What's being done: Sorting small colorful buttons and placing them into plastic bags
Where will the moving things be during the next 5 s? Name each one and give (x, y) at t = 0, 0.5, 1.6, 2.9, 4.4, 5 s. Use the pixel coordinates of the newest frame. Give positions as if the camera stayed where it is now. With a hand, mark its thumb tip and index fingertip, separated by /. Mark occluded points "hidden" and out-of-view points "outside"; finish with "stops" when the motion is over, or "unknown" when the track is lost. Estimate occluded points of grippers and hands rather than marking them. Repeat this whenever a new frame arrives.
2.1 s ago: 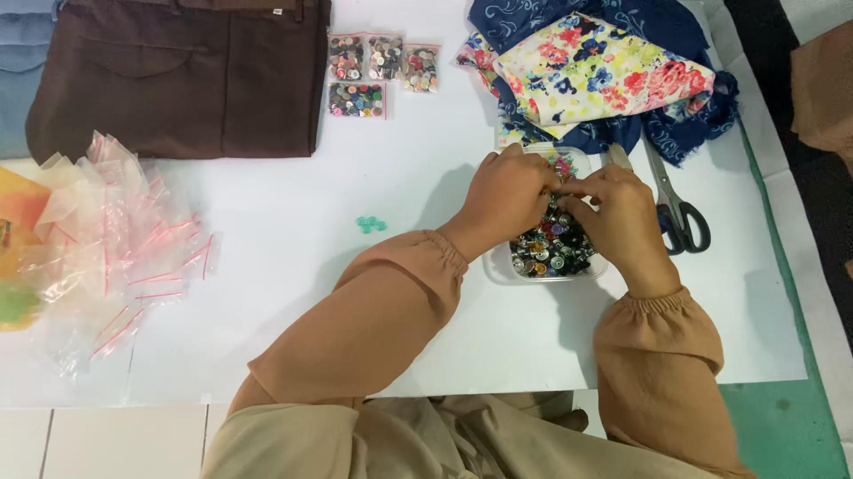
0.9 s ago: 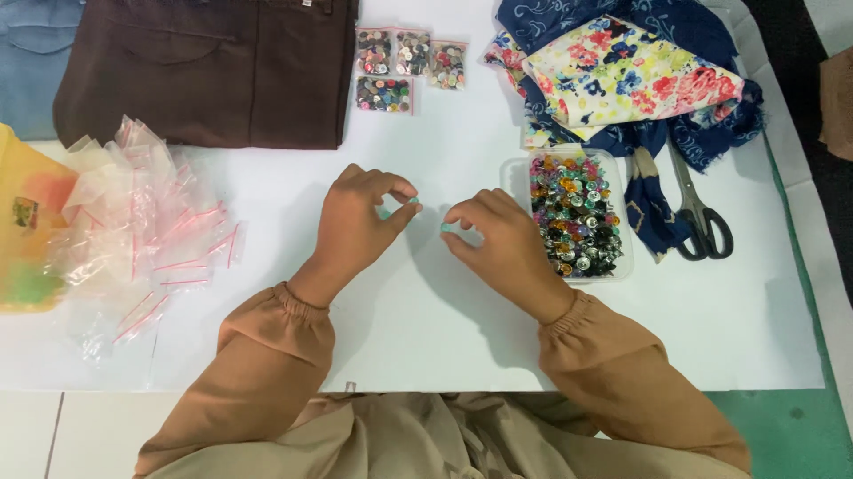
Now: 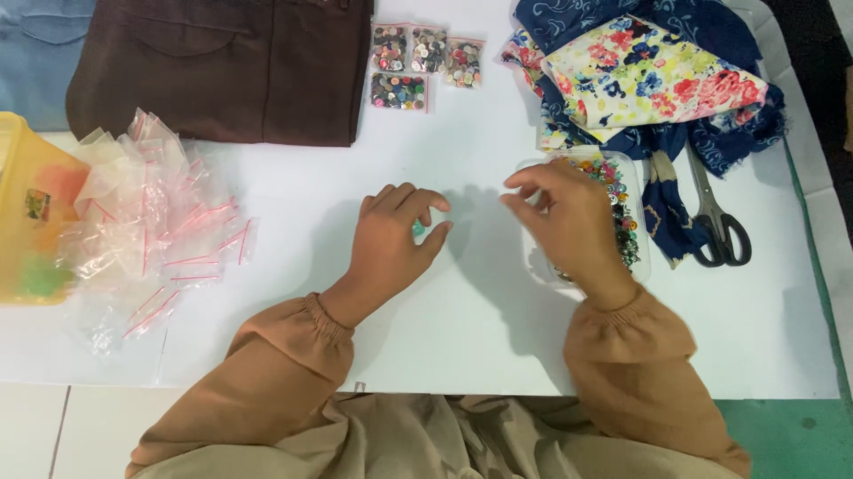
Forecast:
bunch of teal buttons: (418, 229) (418, 229) (418, 229) (416, 226) (407, 212) (407, 212)
left hand: (440, 227)/(443, 212) (563, 189)/(580, 177) (585, 183)/(598, 175) (405, 242)/(409, 221) (108, 249)/(115, 254) (271, 208)/(274, 203)
right hand: (508, 198)/(509, 186) (612, 191)/(612, 177) (607, 196)/(604, 180) (428, 237)/(419, 209) (175, 243)/(145, 234) (290, 199)/(271, 191)

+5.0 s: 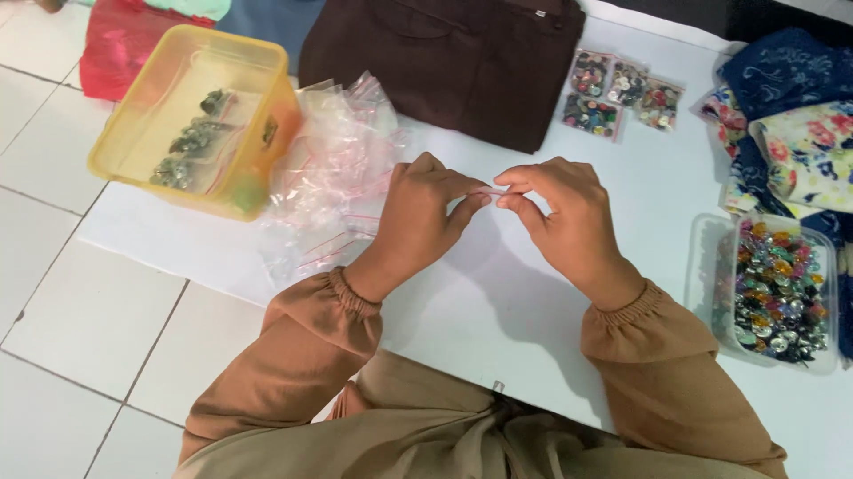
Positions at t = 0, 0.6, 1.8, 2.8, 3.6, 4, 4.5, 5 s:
small clear zip bag: (490, 193) (572, 194) (559, 191) (554, 198) stops
bunch of teal buttons: (572, 237) (572, 237) (574, 235) (589, 189) hidden hidden hidden hidden
few teal buttons: hidden hidden hidden (577, 242) (577, 242) (569, 238) (599, 194) (540, 203)
left hand: (479, 198)/(485, 194) (558, 193)/(558, 200) (580, 205)/(574, 170) (582, 218)/(579, 174) stops
right hand: (503, 195)/(498, 183) (592, 194)/(584, 189) (591, 227)/(572, 223) (588, 197)/(593, 181) (584, 231)/(577, 236) (558, 242)/(565, 240) (588, 200)/(595, 190) (607, 221)/(596, 221)

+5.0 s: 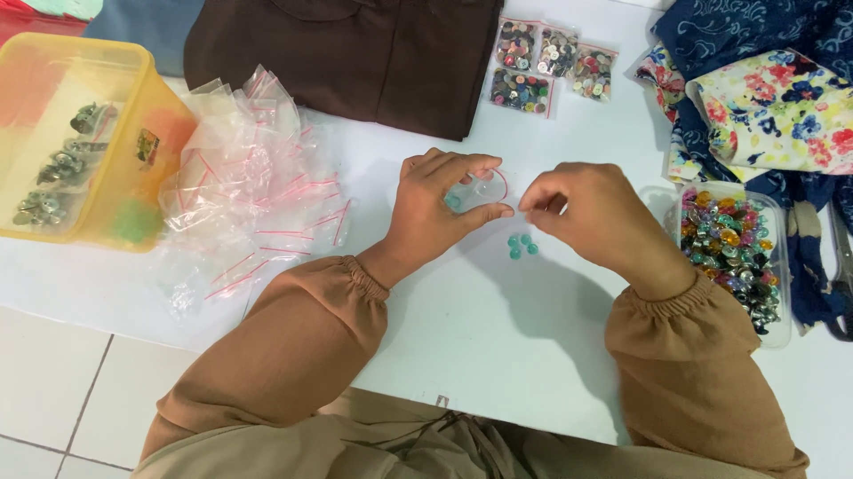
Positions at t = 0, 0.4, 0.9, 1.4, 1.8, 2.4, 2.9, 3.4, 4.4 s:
small clear zip bag: (477, 190) (478, 192) (477, 193) (479, 191) (479, 186) (480, 191) (485, 189) (499, 183) (265, 206)
few teal buttons: (520, 241) (512, 241) (527, 168) hidden hidden hidden hidden hidden hidden
pair of teal buttons: (524, 251) (524, 251) (524, 251) (524, 251) (516, 253) (536, 166) hidden hidden hidden
left hand: (508, 209)/(499, 161) (508, 210)/(500, 165) (507, 211)/(499, 166) (508, 209)/(500, 165) (507, 201)/(495, 158) (510, 208)/(501, 158) (512, 207)/(508, 156) (507, 189)/(517, 167) (242, 203)/(251, 197)
right hand: (537, 208)/(527, 210) (519, 240)/(521, 242) (520, 174)/(533, 162) (523, 194)/(526, 189) (511, 262)/(509, 249) (537, 172)/(539, 158) (540, 175)/(510, 165) (533, 166)/(530, 161) (283, 196)/(296, 197)

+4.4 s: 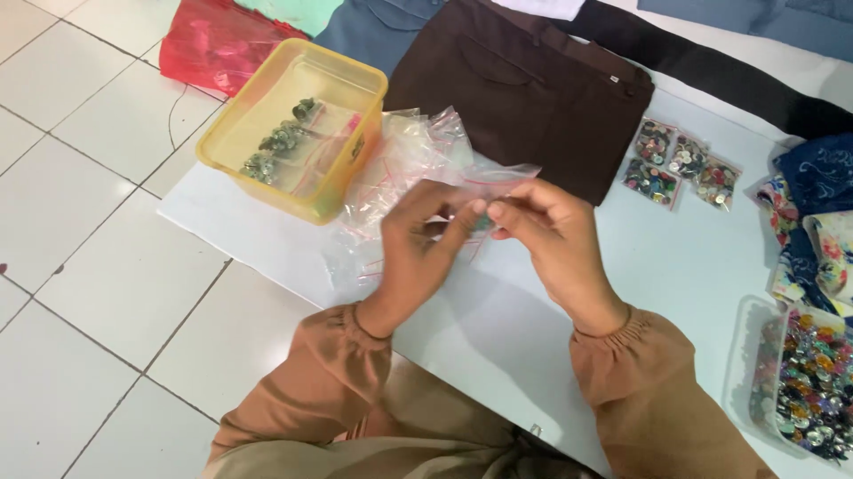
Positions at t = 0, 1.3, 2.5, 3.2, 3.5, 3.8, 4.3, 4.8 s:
small clear zip bag: (482, 213) (309, 168) hidden hidden hidden hidden hidden hidden
left hand: (479, 206)/(481, 203) (287, 172)/(289, 162) (764, 349)/(778, 360) (768, 353)/(785, 350) (789, 355)/(801, 351) (790, 368)/(808, 363) (791, 370)/(802, 365) (754, 346)/(767, 341)
right hand: (493, 208)/(500, 212) (329, 140)/(326, 144) (845, 397)/(835, 375) (812, 368)/(813, 358) (839, 370)/(838, 359) (837, 372)/(844, 356) (826, 370)/(840, 355) (813, 361)/(826, 350)

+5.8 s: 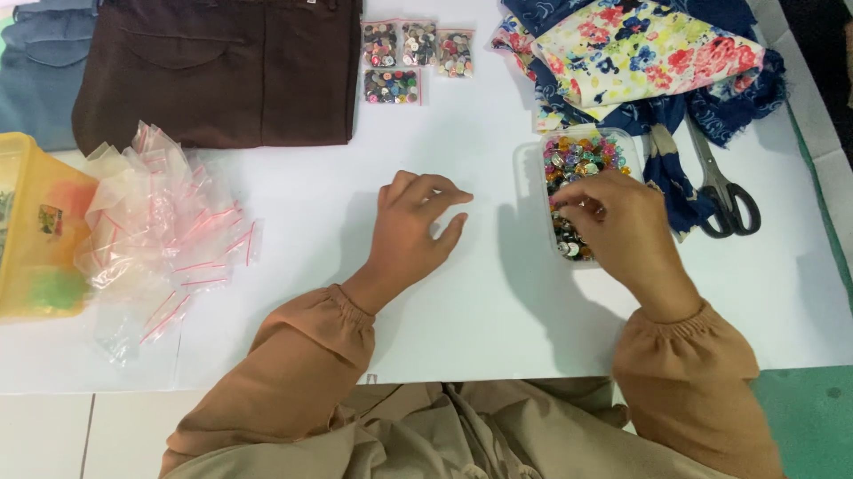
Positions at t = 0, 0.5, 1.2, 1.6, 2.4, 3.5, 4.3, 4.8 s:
orange button: (448, 194) (418, 197) stops
orange button: (470, 200) (435, 209) stops
left hand: (458, 217)/(467, 202) (567, 216)/(578, 209) (578, 216)/(581, 206) (575, 216)/(582, 205) (582, 206)/(583, 200) (411, 214)/(414, 210) (435, 196)/(447, 153) (545, 173)/(544, 176)
right hand: (568, 208)/(559, 195) (608, 217)/(602, 203) (598, 222)/(601, 210) (597, 224)/(602, 211) (592, 218)/(600, 207) (448, 225)/(443, 208) (484, 176)/(468, 168) (599, 161)/(597, 151)

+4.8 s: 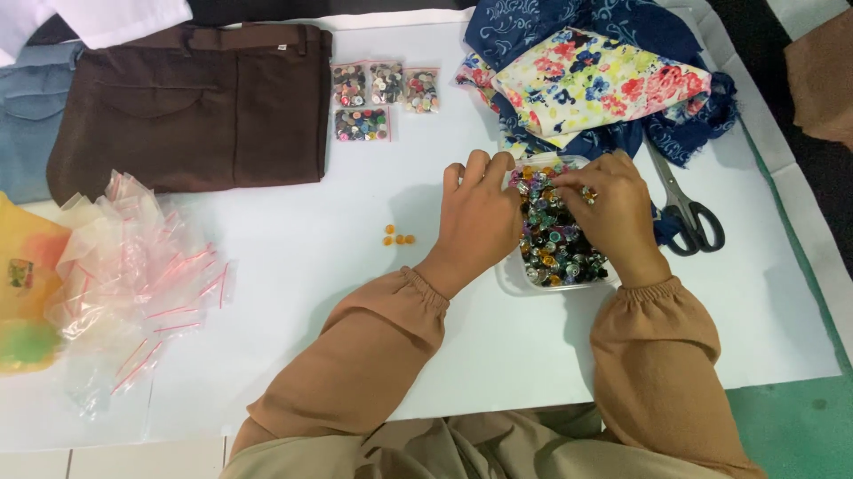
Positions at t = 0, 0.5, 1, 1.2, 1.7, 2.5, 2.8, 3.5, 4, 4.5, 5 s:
orange button: hidden hidden hidden hidden (519, 201) (389, 253) stops
left hand: (510, 203)/(510, 205) (512, 209)/(514, 199) (515, 203)/(514, 200) (515, 207)/(515, 198) (517, 204)/(519, 199) (386, 258)/(382, 257) (387, 257)/(381, 252) (516, 216)/(514, 203) (520, 205)/(519, 208) (512, 206)/(513, 215) (513, 206)/(513, 213)
right hand: (563, 188)/(559, 179) (552, 197)/(547, 187) (548, 197)/(551, 189) (548, 198)/(551, 190) (555, 189)/(560, 184) (411, 255)/(412, 252) (434, 236)/(435, 223) (534, 175)/(537, 171) (535, 181)/(547, 179) (544, 182)/(548, 175) (548, 181)/(559, 173)

